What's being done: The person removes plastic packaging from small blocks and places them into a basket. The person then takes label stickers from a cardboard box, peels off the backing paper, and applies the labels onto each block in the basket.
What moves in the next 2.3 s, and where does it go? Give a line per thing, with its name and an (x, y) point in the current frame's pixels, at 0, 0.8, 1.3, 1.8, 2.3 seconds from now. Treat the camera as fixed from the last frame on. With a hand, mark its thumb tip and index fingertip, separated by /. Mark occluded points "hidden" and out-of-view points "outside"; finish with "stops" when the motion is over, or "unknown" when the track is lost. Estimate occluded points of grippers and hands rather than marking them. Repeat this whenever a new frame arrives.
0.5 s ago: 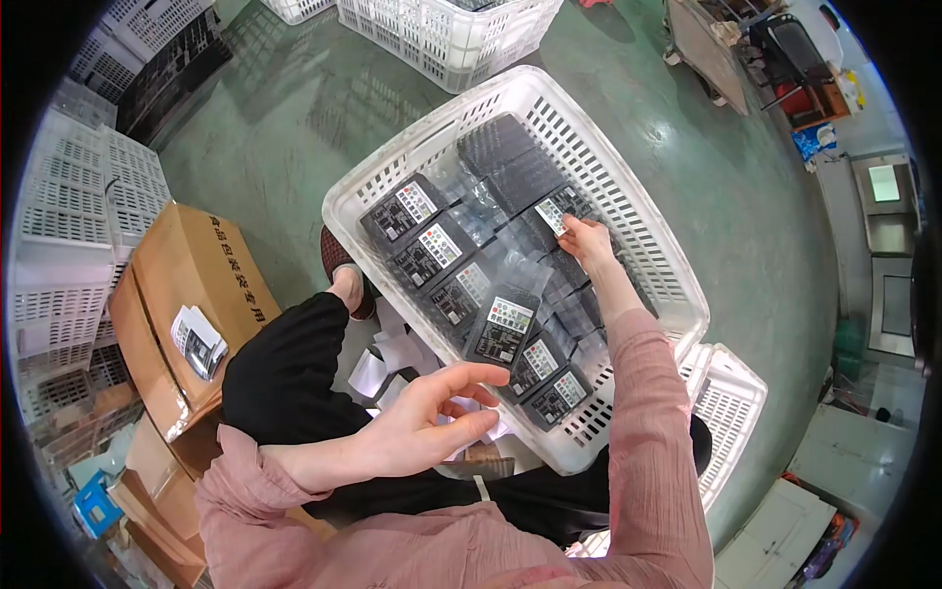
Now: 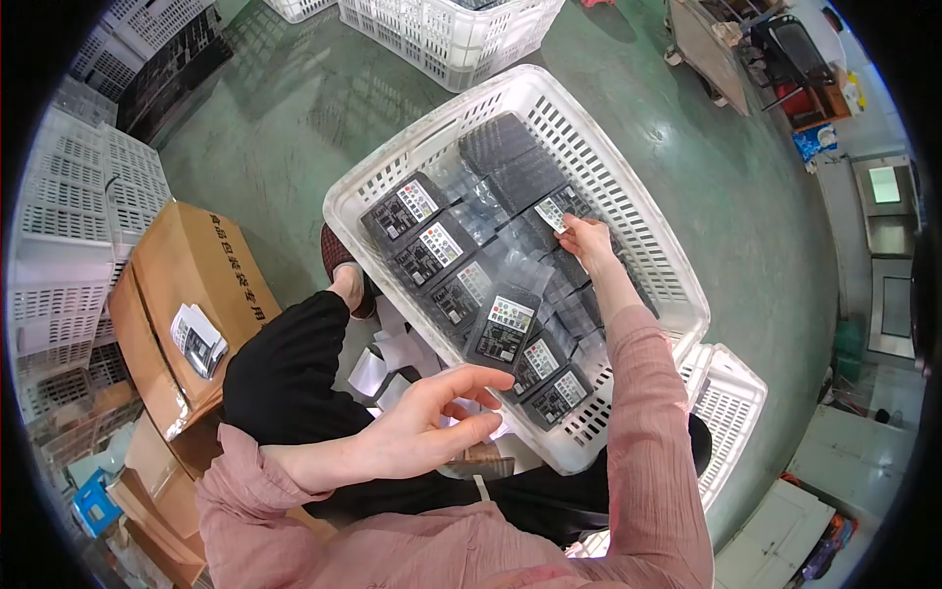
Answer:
black and white label sticker: (561, 212) (560, 210) (560, 211) (555, 215) (549, 231)
left hand: (493, 422)/(511, 383) (496, 424)/(515, 385) (496, 425)/(515, 388) (457, 395)/(475, 361) (196, 348)/(184, 363)
right hand: (565, 213)/(566, 221) (564, 216)/(567, 219) (563, 216)/(564, 220) (572, 189)/(559, 191) (628, 265)/(626, 256)

